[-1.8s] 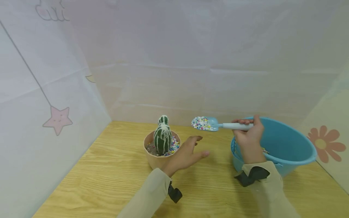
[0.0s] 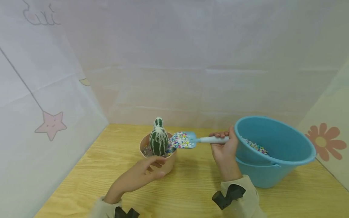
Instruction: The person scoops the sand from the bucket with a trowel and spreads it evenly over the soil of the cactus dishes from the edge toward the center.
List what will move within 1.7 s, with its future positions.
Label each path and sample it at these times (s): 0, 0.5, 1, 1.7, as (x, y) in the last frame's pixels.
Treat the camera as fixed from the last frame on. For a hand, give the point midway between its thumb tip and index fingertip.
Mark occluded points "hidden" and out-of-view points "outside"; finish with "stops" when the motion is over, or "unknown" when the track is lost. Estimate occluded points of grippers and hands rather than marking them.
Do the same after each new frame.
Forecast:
left hand: (168, 166) (147, 146) (149, 143) (151, 146)

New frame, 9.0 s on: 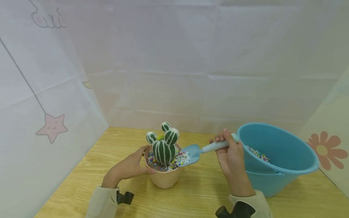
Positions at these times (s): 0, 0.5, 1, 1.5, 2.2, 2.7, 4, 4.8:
light blue trowel with white handle: hidden (202, 151) (204, 149) (199, 150) (202, 146) (199, 148) (207, 149) (220, 152)

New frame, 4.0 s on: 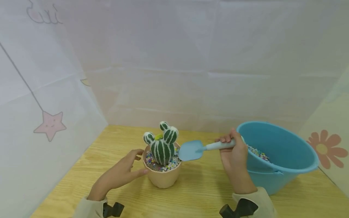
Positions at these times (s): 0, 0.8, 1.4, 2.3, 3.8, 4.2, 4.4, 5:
light blue trowel with white handle: (205, 148) (218, 152) (238, 147) (292, 143) (278, 150) (275, 152) (275, 151) (270, 148)
left hand: (149, 160) (155, 180) (185, 181) (223, 157) (252, 145) stops
right hand: (237, 133) (254, 136) (281, 131) outside (279, 136) (287, 129) (289, 128) unknown

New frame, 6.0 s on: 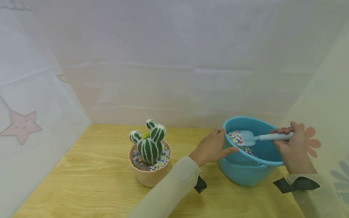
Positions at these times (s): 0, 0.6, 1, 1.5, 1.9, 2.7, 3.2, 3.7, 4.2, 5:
light blue trowel with white handle: (258, 138) (268, 133) (266, 134) (265, 134) (265, 134) (250, 133) (239, 132) (226, 131) (214, 133) (203, 140)
left hand: (236, 139) (236, 140) (236, 140) (236, 140) (231, 138) (218, 138) (212, 140) (207, 143) (202, 150) (195, 166)

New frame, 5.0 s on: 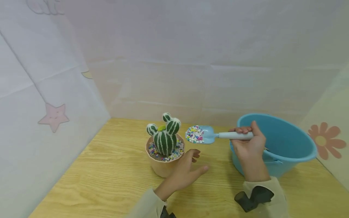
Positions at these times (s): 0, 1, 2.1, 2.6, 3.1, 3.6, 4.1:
light blue trowel with white handle: (216, 135) (205, 147) stops
left hand: (208, 159) (186, 173) (150, 149) (156, 148) (156, 150) (158, 156) (156, 149)
right hand: (257, 126) (243, 137) (240, 139) stops

